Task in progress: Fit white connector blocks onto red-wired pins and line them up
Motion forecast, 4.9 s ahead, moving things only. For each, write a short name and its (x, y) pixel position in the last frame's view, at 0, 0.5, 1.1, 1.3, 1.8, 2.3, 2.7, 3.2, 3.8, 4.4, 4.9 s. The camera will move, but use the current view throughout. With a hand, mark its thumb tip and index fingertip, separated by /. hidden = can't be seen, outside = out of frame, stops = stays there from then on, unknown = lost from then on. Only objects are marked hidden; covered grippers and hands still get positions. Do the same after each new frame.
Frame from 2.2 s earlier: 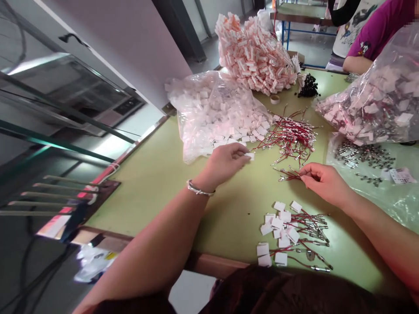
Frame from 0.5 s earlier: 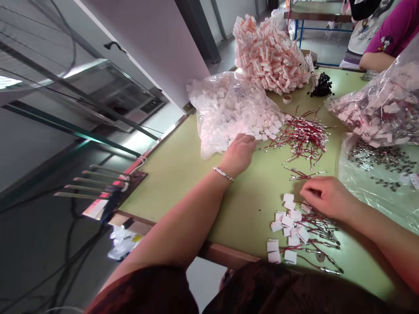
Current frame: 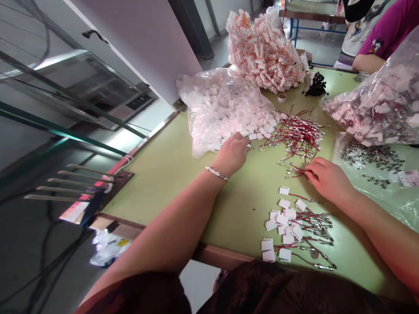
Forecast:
white connector block: (248, 146) (278, 164) (285, 173) (286, 174) (290, 184) (283, 185) stops
white connector block: hidden hidden hidden hidden hidden (244, 144) (250, 150) (279, 168) (294, 180) (293, 186) (296, 185)
red wire with metal pins: (300, 172) (298, 172) (297, 175) (298, 176) (297, 186) (300, 193) (300, 193) (300, 193) hidden hidden hidden
red wire with metal pins: hidden hidden hidden hidden hidden (301, 170) (298, 171) (295, 174) (297, 180) (297, 188) (299, 185)
left hand: (248, 147)/(251, 146) (277, 159)/(280, 159) (285, 168)/(285, 169) (288, 171)/(286, 172) (294, 186)/(291, 183) (247, 146)/(248, 145) (255, 152)/(256, 150) (280, 164)/(281, 163) (294, 180)/(292, 178) (293, 186)/(293, 186) (297, 186)/(294, 184)
right hand: (306, 171)/(305, 175) (303, 176)/(303, 179) (302, 178)/(298, 183) (301, 178)/(300, 183) (297, 187)/(299, 193) (304, 168)/(302, 169) (306, 170)/(303, 172) (301, 177)/(297, 180) (300, 181)/(299, 186) (302, 189)/(302, 192) (298, 186)/(300, 193)

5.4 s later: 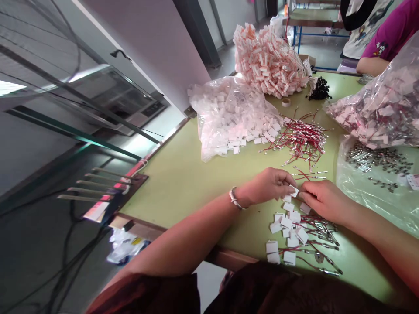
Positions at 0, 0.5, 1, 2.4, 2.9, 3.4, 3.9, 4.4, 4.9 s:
white connector block: hidden (238, 149) (282, 166) (293, 184) (287, 203) stops
white connector block: hidden hidden hidden hidden (241, 142) (253, 145) (287, 172) (284, 172) (289, 174)
red wire with metal pins: hidden (303, 174) (303, 171) (301, 185) (299, 204) (303, 206) (303, 206) hidden hidden
red wire with metal pins: hidden hidden hidden hidden (306, 173) (300, 172) (298, 174) (296, 185) (298, 183)
left hand: (296, 190)/(294, 188) (241, 151)/(238, 154) (286, 173)/(285, 169) (294, 187)/(301, 186) (246, 143)/(242, 143) (256, 147)/(257, 147) (287, 172)/(294, 166) (288, 168)/(284, 168) (290, 174)/(291, 170)
right hand: (299, 192)/(303, 202) (307, 173)/(308, 176) (306, 172)/(306, 174) (304, 185)/(303, 190) (297, 202)/(294, 205) (307, 170)/(306, 174) (304, 177)/(303, 180) (298, 187)/(302, 199) (297, 184)/(302, 195)

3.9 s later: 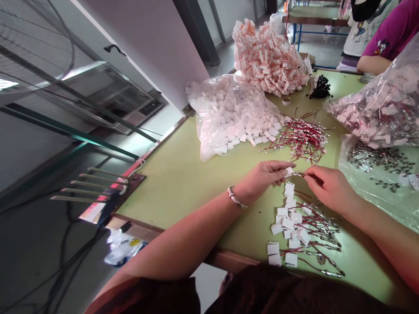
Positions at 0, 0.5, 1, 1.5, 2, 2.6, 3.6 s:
white connector block: (289, 172) (286, 172) (291, 175) (295, 181) (290, 187) (290, 187) hidden
white connector block: hidden hidden hidden hidden hidden (288, 169) (296, 184)
red wire with metal pins: (301, 174) (298, 185) (300, 184) (302, 185) (304, 193) (304, 193) hidden
red wire with metal pins: (306, 174) (306, 174) (306, 174) (306, 174) (305, 173) (303, 173) (303, 186)
left hand: (289, 173)/(296, 167) (291, 168)/(286, 168) (293, 174)/(293, 170) (302, 184)/(296, 181) (255, 146)/(260, 145) (291, 168)/(296, 161) (295, 184)/(298, 185)
right hand: (306, 177)/(305, 181) (300, 187)/(305, 200) (300, 185)/(304, 196) (299, 185)/(307, 196) (307, 177)/(305, 180) (307, 175)/(307, 180) (308, 188)/(306, 192)

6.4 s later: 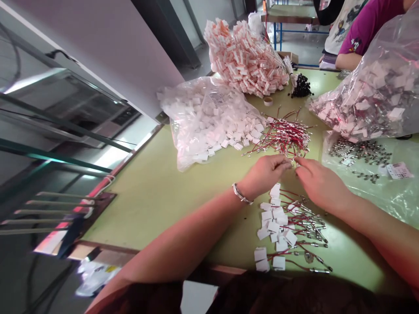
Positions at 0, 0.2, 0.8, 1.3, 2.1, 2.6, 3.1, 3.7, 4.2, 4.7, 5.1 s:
red wire with metal pins: (289, 162) (291, 162) (292, 167) (292, 168) (287, 176) stops
red wire with metal pins: hidden hidden hidden hidden (284, 155) (293, 169) (290, 172) (290, 173) (286, 173) (292, 172) (292, 172)
small metal clip: (294, 162) (296, 163) (296, 167) (296, 168) (295, 175) hidden hidden hidden hidden hidden hidden
left hand: (288, 165)/(287, 174) (291, 164)/(291, 170) (292, 167)/(291, 173) (290, 169)/(290, 175) (282, 157)/(287, 156) (293, 171)/(288, 181) (290, 173)/(287, 181) (286, 176)/(286, 181) (282, 165)/(288, 168) (285, 154)/(283, 156) (291, 155)/(284, 158)
right hand: (302, 174)/(295, 175) (303, 167)/(296, 166) (301, 171)/(294, 173) (302, 174)/(296, 176) (335, 154)/(336, 155) (303, 171)/(294, 172) (299, 174)/(291, 176) (299, 177)/(296, 183) (298, 179)/(294, 180) (345, 145)/(341, 150) (344, 152)/(344, 156)

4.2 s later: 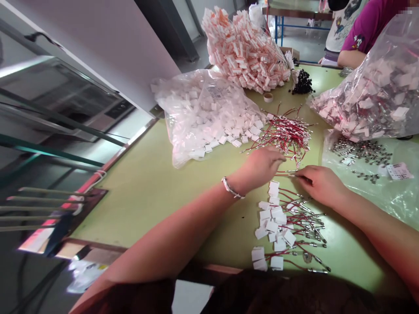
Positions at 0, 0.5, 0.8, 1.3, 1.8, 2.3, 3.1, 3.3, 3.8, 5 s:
red wire with metal pins: hidden hidden (286, 153) (286, 154) (304, 151) (304, 151) (302, 167) (302, 169) (288, 187) (288, 187)
red wire with metal pins: hidden hidden hidden hidden hidden hidden hidden hidden (305, 148) (293, 103)
small metal clip: hidden hidden hidden hidden hidden (325, 156) (304, 168) (305, 169) (301, 188) (301, 188)
left hand: (281, 163)/(287, 166) (285, 152)/(283, 155) (291, 153)/(284, 157) (285, 158)/(283, 162) (299, 156)/(306, 151) (298, 154)/(300, 161) (295, 168)/(292, 172) (298, 169)/(295, 173) (304, 147)/(304, 150) (294, 95)/(297, 100)
right hand: (297, 179)/(293, 179) (346, 144)/(342, 150) (345, 151)/(344, 156) (342, 153)/(343, 153) (341, 161)/(340, 165) (327, 162)/(324, 163) (311, 172)/(306, 175) (308, 173)/(305, 176) (332, 150)/(327, 155) (345, 140)/(341, 143)

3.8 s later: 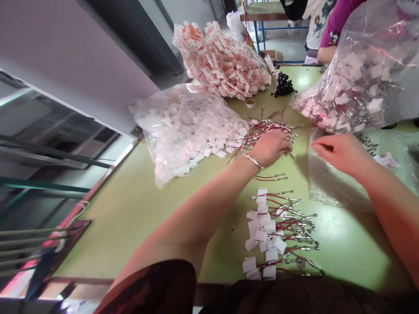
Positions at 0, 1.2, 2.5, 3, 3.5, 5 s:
red wire with metal pins: (290, 150) (267, 108) (290, 172) (272, 189) stops
red wire with metal pins: hidden hidden hidden hidden (256, 140) (278, 149)
small metal clip: hidden (327, 134) (294, 172) (290, 192) stops
left hand: (290, 149)/(291, 151) (268, 98)/(273, 104) (284, 175)/(290, 174) (256, 148)/(258, 149) (255, 141)/(254, 140) (275, 152)/(275, 155)
right hand: (314, 149)/(311, 154) (328, 137)/(326, 139) (292, 169)/(298, 177) (301, 154)/(312, 166) unknown

